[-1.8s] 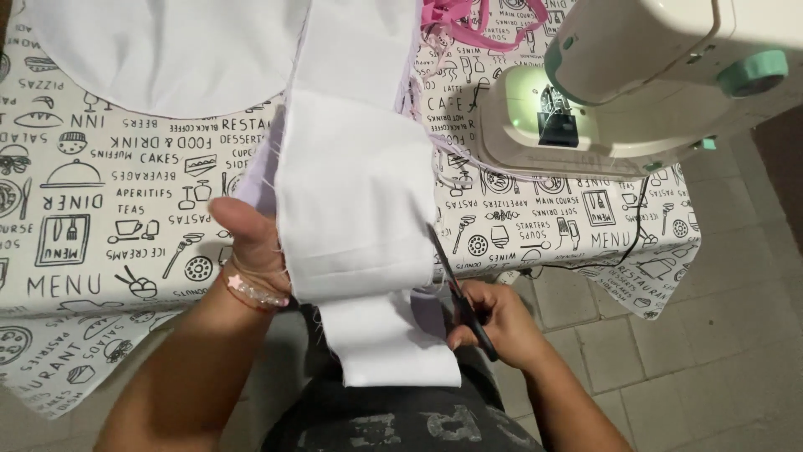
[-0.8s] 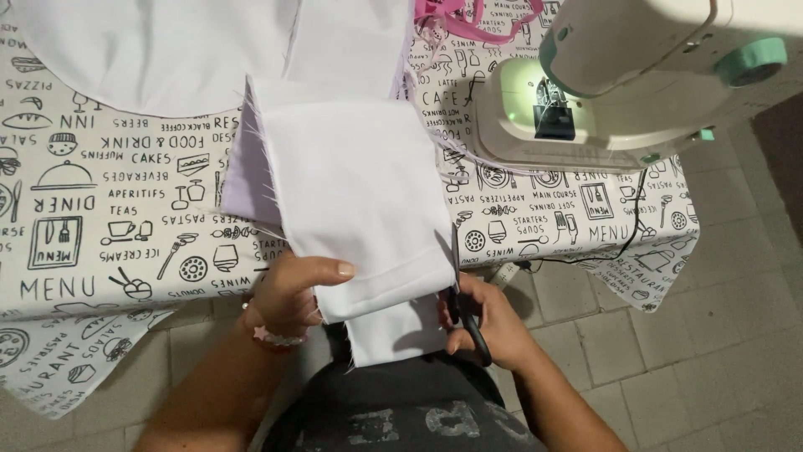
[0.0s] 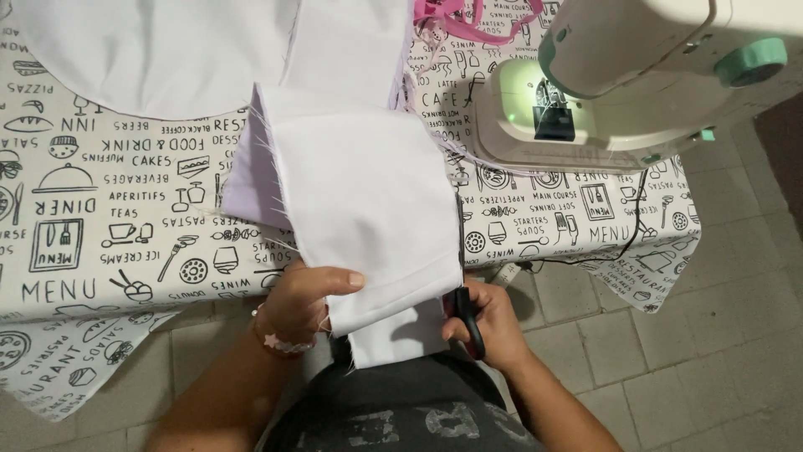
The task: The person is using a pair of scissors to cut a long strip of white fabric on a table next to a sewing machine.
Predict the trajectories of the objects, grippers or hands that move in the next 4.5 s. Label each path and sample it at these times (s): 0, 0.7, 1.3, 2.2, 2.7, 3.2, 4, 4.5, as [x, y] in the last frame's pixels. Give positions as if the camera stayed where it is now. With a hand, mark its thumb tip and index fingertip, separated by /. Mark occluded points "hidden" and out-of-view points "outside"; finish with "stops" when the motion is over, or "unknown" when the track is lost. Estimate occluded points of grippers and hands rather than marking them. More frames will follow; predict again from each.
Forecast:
black-handled scissors: [463, 284] [473, 266] [445, 282] [446, 299] [448, 294] [449, 287] [448, 281] [456, 286]
long white fabric strip: [364, 201] [372, 208] [333, 167] [342, 197] [342, 191] stops
left hand: [361, 282]/[367, 255] [269, 227]/[381, 207] [284, 197]/[314, 142] [311, 226]/[330, 201] [315, 237]/[335, 193] [330, 249]/[353, 216] [331, 244]/[351, 218] [329, 241]/[348, 221]
right hand: [431, 329]/[452, 320] [431, 312]/[457, 311] [422, 320]/[451, 316] [430, 355]/[429, 309] [425, 341]/[443, 320] [424, 340]/[440, 312] [431, 333]/[445, 311] [437, 345]/[445, 311]

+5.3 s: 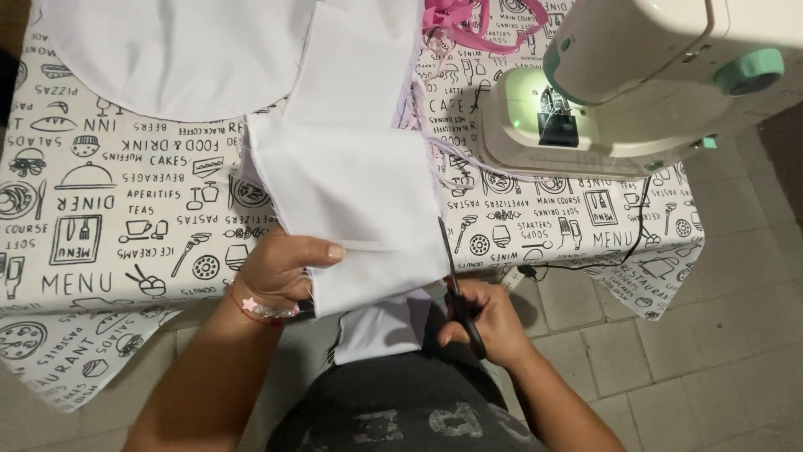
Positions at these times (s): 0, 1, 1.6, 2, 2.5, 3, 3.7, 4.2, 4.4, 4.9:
long white fabric strip: [354, 188] [360, 199] [362, 199] [362, 199] [369, 207] stops
left hand: [343, 247]/[360, 229] [355, 257]/[369, 253] [357, 260]/[375, 251] [356, 263]/[373, 253] [361, 277]/[376, 274] [367, 281]/[382, 274] [369, 283]/[386, 274] [366, 288]/[384, 274] [374, 282]/[392, 266] [381, 285]/[391, 267]
right hand: [431, 336]/[452, 322] [429, 329]/[446, 315] [441, 344]/[438, 313] [425, 337]/[439, 325] [438, 333]/[438, 311] [431, 335]/[424, 300] [435, 337]/[425, 292] [433, 335]/[427, 301] [432, 331]/[433, 306] [446, 340]/[418, 293]

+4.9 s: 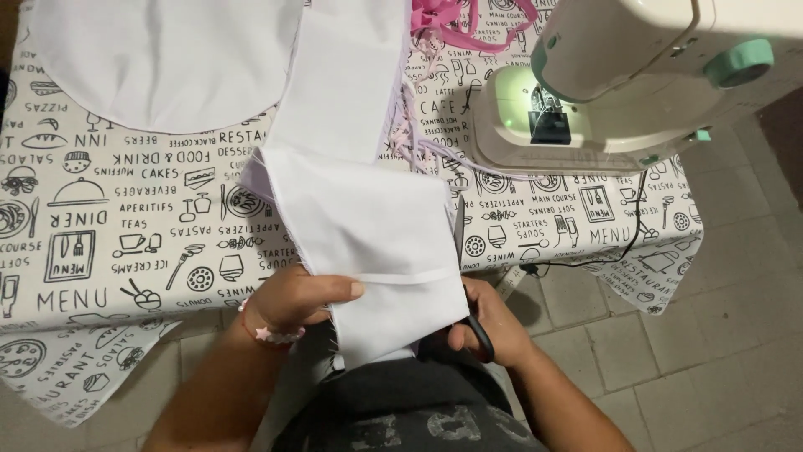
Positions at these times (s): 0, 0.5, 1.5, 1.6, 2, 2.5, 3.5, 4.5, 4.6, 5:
black-handled scissors: [463, 285] [464, 288] [462, 284] [462, 284] [457, 311] [472, 304] [459, 292] [454, 283] stops
long white fabric strip: [361, 211] [362, 215] [359, 214] [360, 213] [340, 219] [351, 210] stops
left hand: [376, 288]/[387, 269] [372, 297]/[389, 281] [347, 273]/[387, 247] [338, 269]/[389, 243] [244, 229]/[357, 202] [340, 292]/[366, 268] [331, 280]/[354, 256] [361, 280]/[371, 265] [369, 276]/[379, 257] [376, 281]/[380, 265]
right hand: [440, 342]/[413, 295] [453, 347]/[417, 309] [444, 343]/[420, 300] [448, 343]/[419, 301] [438, 358]/[456, 332] [452, 358]/[464, 324] [439, 342]/[454, 322] [433, 336]/[448, 317] [434, 338]/[446, 316] [432, 328]/[448, 315]

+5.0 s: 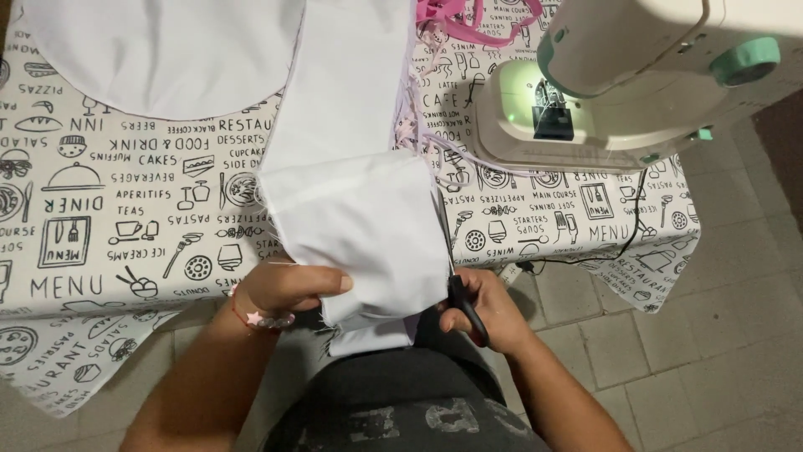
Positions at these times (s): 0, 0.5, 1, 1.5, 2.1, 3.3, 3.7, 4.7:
black-handled scissors: [453, 272] [454, 273] [454, 273] [455, 272] [467, 288] stops
long white fabric strip: [353, 201] [354, 201] [355, 200] [357, 198] [370, 184] [371, 173] [371, 172] [378, 170]
left hand: [375, 273]/[379, 257] [369, 277]/[386, 259] [362, 286]/[388, 265] [356, 287]/[386, 266] [363, 278]/[387, 261] [340, 264]/[369, 251] [342, 256]/[372, 246] [356, 289]/[374, 276]
right hand: [431, 321]/[446, 308] [434, 327]/[441, 310] [431, 320]/[449, 312] [428, 319]/[451, 312] [450, 343]/[458, 317] [436, 339]/[446, 312] [433, 333]/[451, 316] [444, 335]/[446, 299]

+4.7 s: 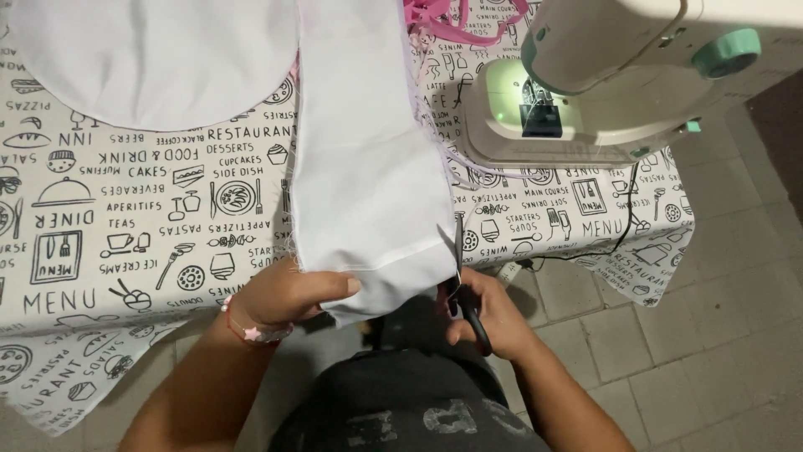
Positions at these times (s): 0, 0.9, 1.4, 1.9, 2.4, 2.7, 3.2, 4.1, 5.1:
left hand: [351, 294]/[369, 279] [369, 292]/[384, 269] [363, 295]/[377, 272] [391, 294]/[390, 266] [385, 297]/[389, 279] [371, 294]/[390, 292] [339, 288]/[378, 309] [362, 272]/[388, 248] [360, 283]/[392, 264]
right hand: [439, 337]/[442, 300] [432, 333]/[440, 309] [435, 335]/[443, 307] [429, 326]/[444, 314] [430, 330]/[440, 308] [431, 319]/[446, 306] [435, 322]/[443, 298] [452, 346]/[451, 315] [442, 342]/[447, 312]

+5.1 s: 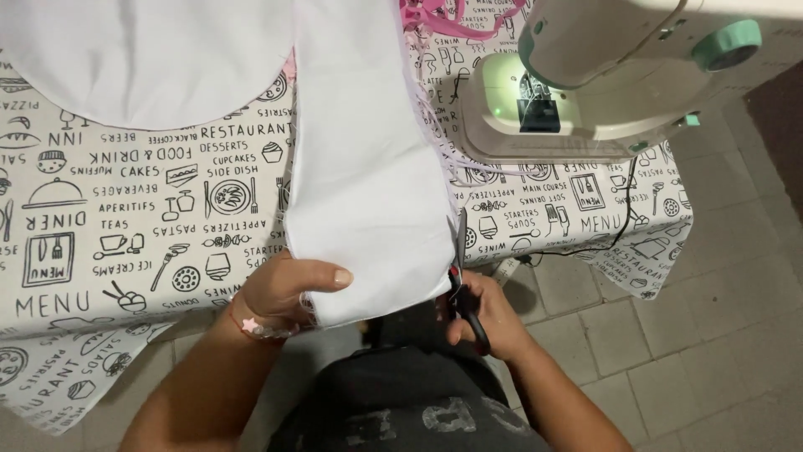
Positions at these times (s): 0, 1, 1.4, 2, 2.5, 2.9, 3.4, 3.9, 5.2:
long white fabric strip: [368, 169] [371, 169] [370, 168] [377, 171] [372, 163] [378, 172] [380, 173] [381, 173] [385, 168]
left hand: [356, 279]/[387, 260] [357, 287]/[388, 272] [377, 289]/[401, 279] [387, 300]/[396, 292] [266, 232]/[383, 216] [370, 286]/[404, 263] [370, 285]/[401, 253] [373, 294]/[403, 263] [368, 284]/[394, 262]
right hand: [439, 338]/[444, 308] [436, 329]/[447, 307] [433, 325]/[444, 312] [436, 318]/[444, 308] [434, 331]/[451, 321] [450, 338]/[448, 309] [439, 332]/[448, 309] [445, 332]/[448, 307] [450, 341]/[454, 317]

